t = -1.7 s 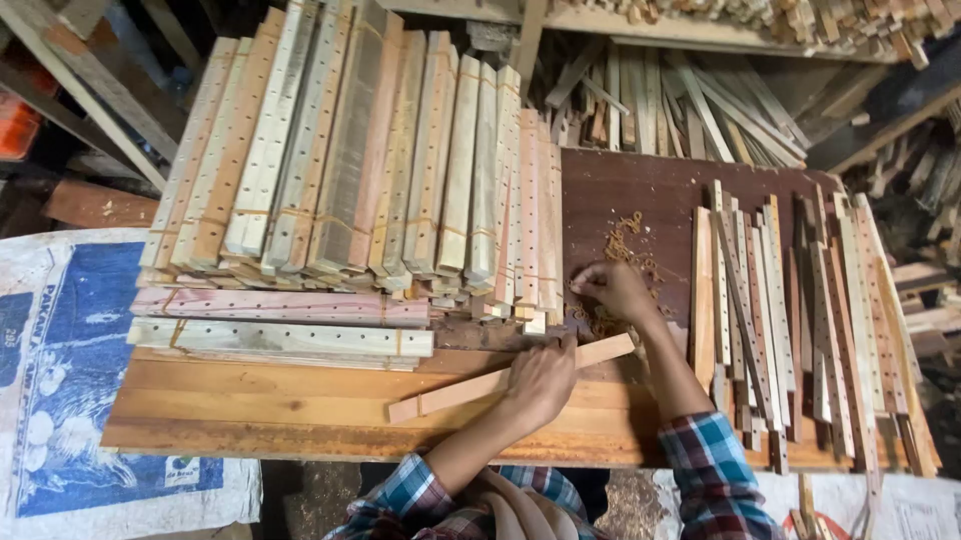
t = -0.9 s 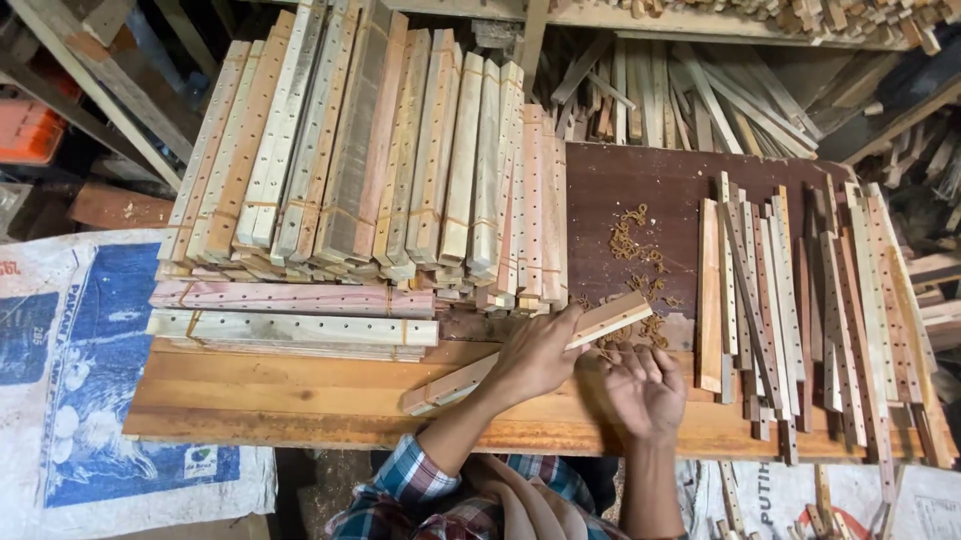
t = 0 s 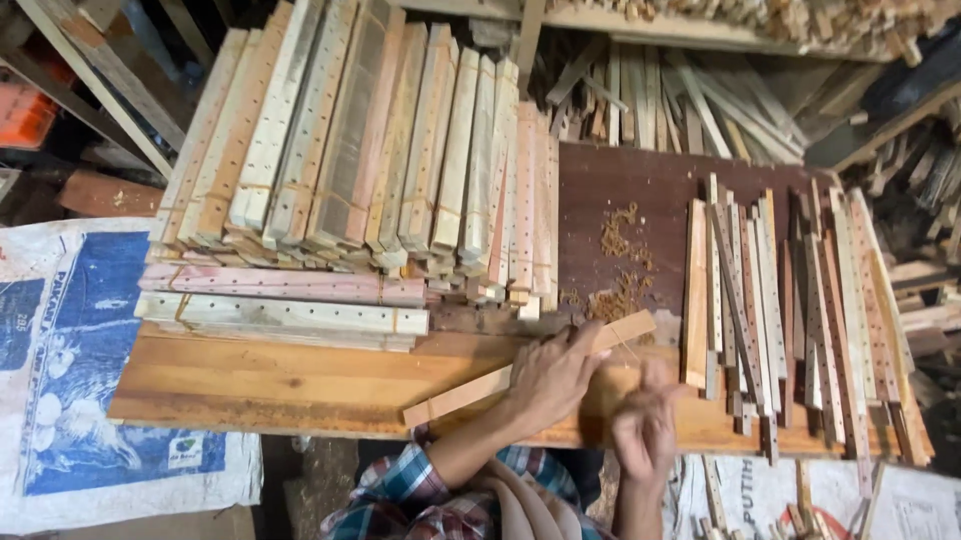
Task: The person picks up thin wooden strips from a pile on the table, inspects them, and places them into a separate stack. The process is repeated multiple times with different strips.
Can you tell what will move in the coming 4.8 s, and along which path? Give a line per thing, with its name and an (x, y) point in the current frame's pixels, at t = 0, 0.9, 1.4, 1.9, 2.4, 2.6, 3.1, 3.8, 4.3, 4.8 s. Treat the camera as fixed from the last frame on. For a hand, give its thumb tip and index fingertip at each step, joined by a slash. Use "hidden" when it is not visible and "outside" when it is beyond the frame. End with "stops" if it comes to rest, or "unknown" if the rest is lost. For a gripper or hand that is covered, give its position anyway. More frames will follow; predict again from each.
peach wooden strip bundle: (532, 369) (486, 365) (187, 80) (222, 130) hidden hidden hidden hidden hidden hidden
left hand: (586, 354)/(599, 324) (528, 406)/(547, 390) (182, 79)/(163, 20) (226, 126)/(229, 105) (193, 102)/(173, 85) (186, 188)/(174, 156) (676, 367)/(669, 338) (706, 359)/(688, 321) (706, 357)/(702, 332) (695, 367)/(692, 340)
right hand: (675, 381)/(678, 382) (606, 399)/(601, 359) (244, 166)/(226, 171) (209, 263)/(215, 270) (189, 327)/(181, 292) (398, 363)/(407, 340) (680, 380)/(695, 384) (874, 347)/(877, 350) (859, 300)/(890, 295) (786, 306)/(854, 277)

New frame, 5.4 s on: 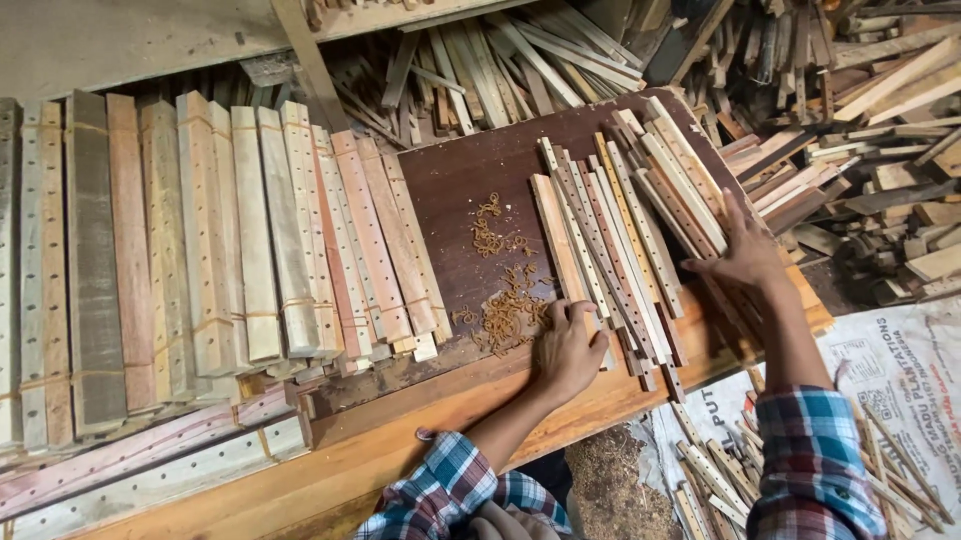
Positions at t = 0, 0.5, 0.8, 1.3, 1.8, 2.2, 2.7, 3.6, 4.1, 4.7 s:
peach and grey-brown wooden strip bundle: (565, 255) (565, 255) (565, 255) (565, 255) (565, 255) (565, 255) (565, 255) (560, 259) (568, 273) (446, 393)
left hand: (604, 338)/(592, 314) (601, 336)/(590, 315) (602, 336)/(592, 314) (599, 333)/(591, 313) (600, 329)/(588, 311) (595, 326)/(585, 308) (592, 324)/(584, 305) (591, 327)/(547, 278) (579, 325)/(555, 288) (388, 469)/(415, 433)
right hand: (683, 271)/(725, 188) (660, 280)/(698, 196) (686, 295)/(679, 262) (683, 296)/(664, 285) (666, 298)/(668, 283) (660, 286)/(652, 258) (665, 283)/(672, 278) (651, 285)/(648, 290) (577, 377)/(585, 353) (557, 320)/(538, 305)

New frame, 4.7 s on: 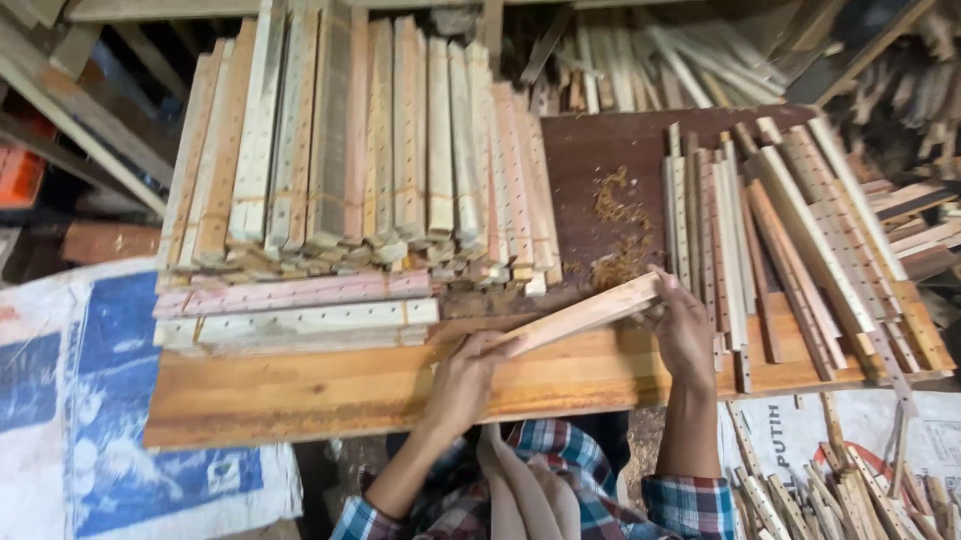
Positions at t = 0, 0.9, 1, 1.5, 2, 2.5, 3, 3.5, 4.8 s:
peach and grey-brown wooden strip bundle: (553, 326) (513, 351) (514, 347) (514, 346) (545, 306) (551, 309) (549, 315) (550, 322) (689, 310)
left hand: (491, 375)/(523, 349) (579, 347)/(564, 325) (582, 341)/(566, 322) (577, 341)/(562, 315) (600, 302)/(586, 281) (600, 305)/(595, 281) (602, 315)/(596, 287) (617, 318)/(601, 296) (734, 384)/(712, 372)
right hand: (676, 282)/(655, 268) (620, 302)/(611, 289) (623, 299)/(611, 286) (582, 268)/(581, 267) (604, 296)/(617, 282) (614, 295)/(633, 283) (693, 288)/(694, 287) (642, 286)/(635, 262) (800, 368)/(794, 376)

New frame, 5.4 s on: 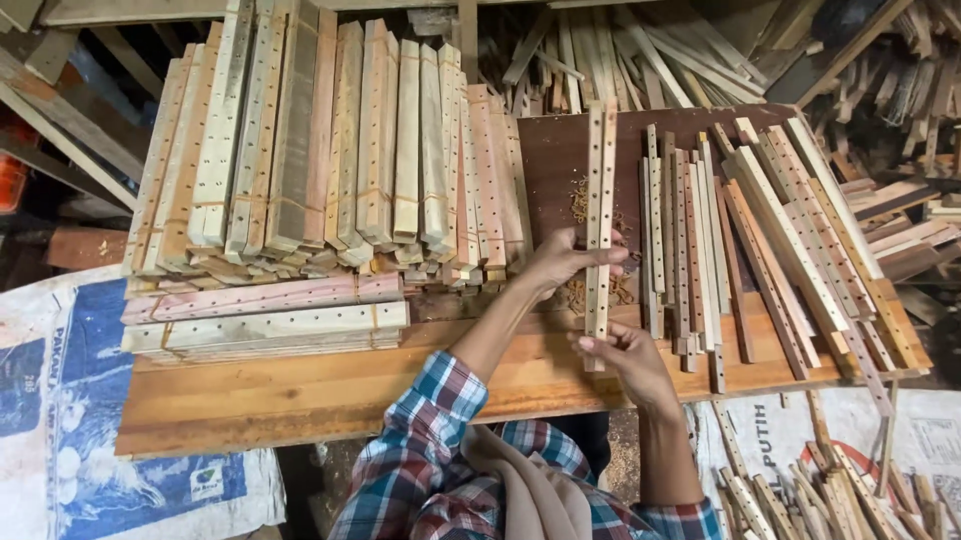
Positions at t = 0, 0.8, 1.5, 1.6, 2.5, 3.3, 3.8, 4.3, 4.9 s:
peach and grey-brown wooden strip bundle: (599, 237) (553, 314) (531, 330) (525, 323) (529, 311) (521, 308) (526, 317) (527, 325) (537, 349)
left hand: (604, 252)/(604, 233) (572, 337)/(563, 310) (586, 312)/(572, 300) (571, 311)/(561, 289) (573, 303)/(566, 282) (562, 306)/(560, 275) (581, 314)/(568, 279) (600, 319)/(576, 304) (614, 344)/(598, 307)
right hand: (577, 346)/(576, 337) (670, 252)/(655, 239) (643, 259)/(626, 254) (640, 245)/(627, 243) (573, 292)/(575, 291) (586, 304)/(587, 282) (624, 297)/(626, 275) (618, 327)/(617, 343) (642, 302)/(639, 297)

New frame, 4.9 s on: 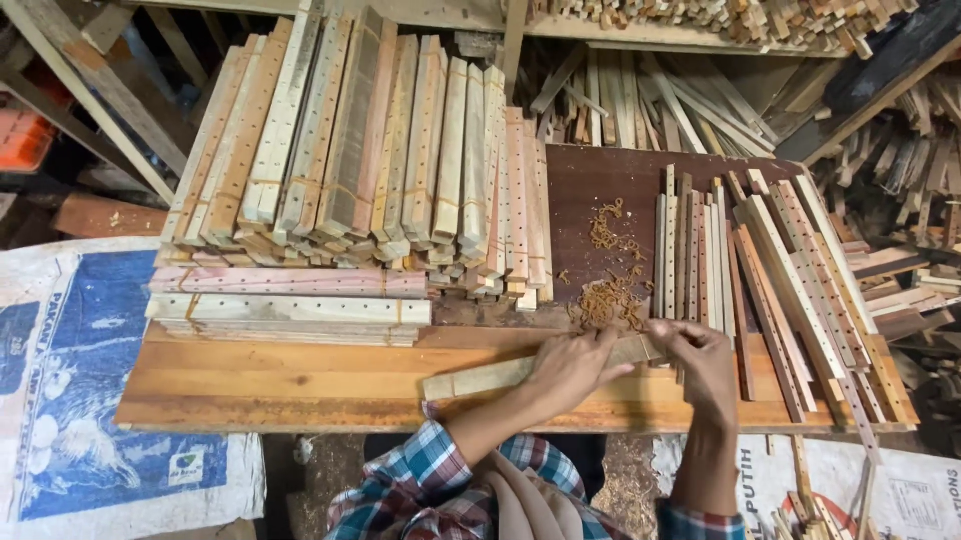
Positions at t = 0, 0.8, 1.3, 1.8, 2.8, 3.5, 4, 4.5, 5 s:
peach and grey-brown wooden strip bundle: (548, 366) (453, 350) (255, 135) (267, 128) (208, 127) stops
orange-brown perforated wooden strip: hidden hidden hidden hidden hidden (760, 309) (760, 309) (749, 270) (717, 272)
left hand: (628, 367)/(613, 330) (514, 422)/(484, 404) (179, 137)/(148, 107) (233, 129)/(236, 107) (515, 304)/(510, 273) (702, 354)/(691, 323) (692, 348)/(693, 313) stops
right hand: (657, 330)/(653, 325) (562, 430)/(549, 362) (219, 245)/(203, 186) (173, 250)/(173, 237) (657, 346)/(669, 333) (755, 354)/(764, 351) (801, 312)/(820, 308) (734, 314)/(752, 299) (817, 313)/(828, 328)

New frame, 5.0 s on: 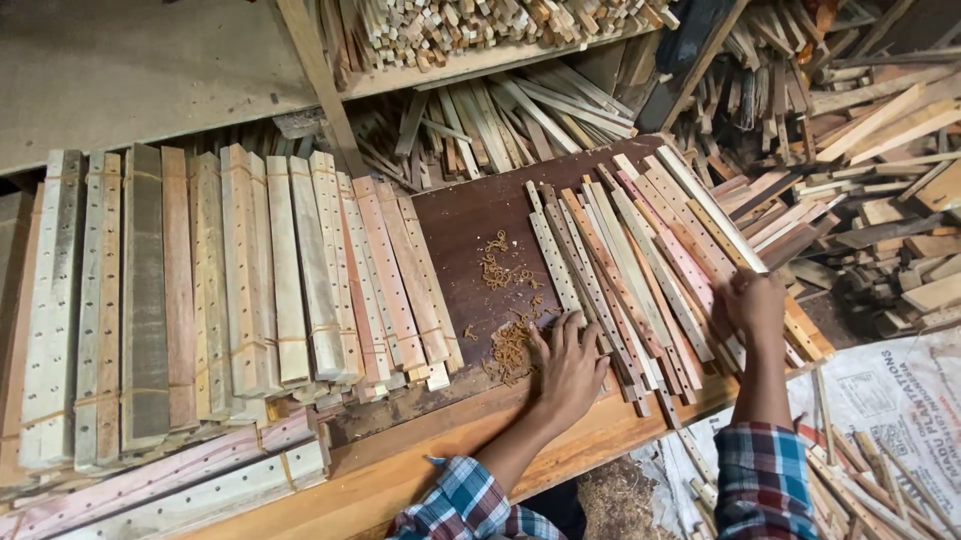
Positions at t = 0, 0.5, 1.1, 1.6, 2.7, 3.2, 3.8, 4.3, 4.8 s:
yellowish perforated wooden strip bundle: (718, 247) (683, 230) (579, 311) (604, 330) (490, 395) (452, 430) (441, 431) (430, 419) (427, 415)
left hand: (606, 356)/(599, 323) (619, 337)/(614, 314) (589, 301)/(588, 303) (604, 311)/(610, 312) (491, 420)/(493, 393) (459, 441)/(468, 428) (506, 411)/(495, 380) (489, 395)/(477, 367) (489, 378)/(472, 359)
right hand: (714, 277)/(728, 288) (698, 302)/(705, 292) (663, 322)/(668, 313) (715, 332)/(721, 316) (559, 360)/(544, 361) (553, 355)/(543, 341) (541, 365)/(535, 356) (552, 319)/(554, 312) (503, 370)/(501, 362)

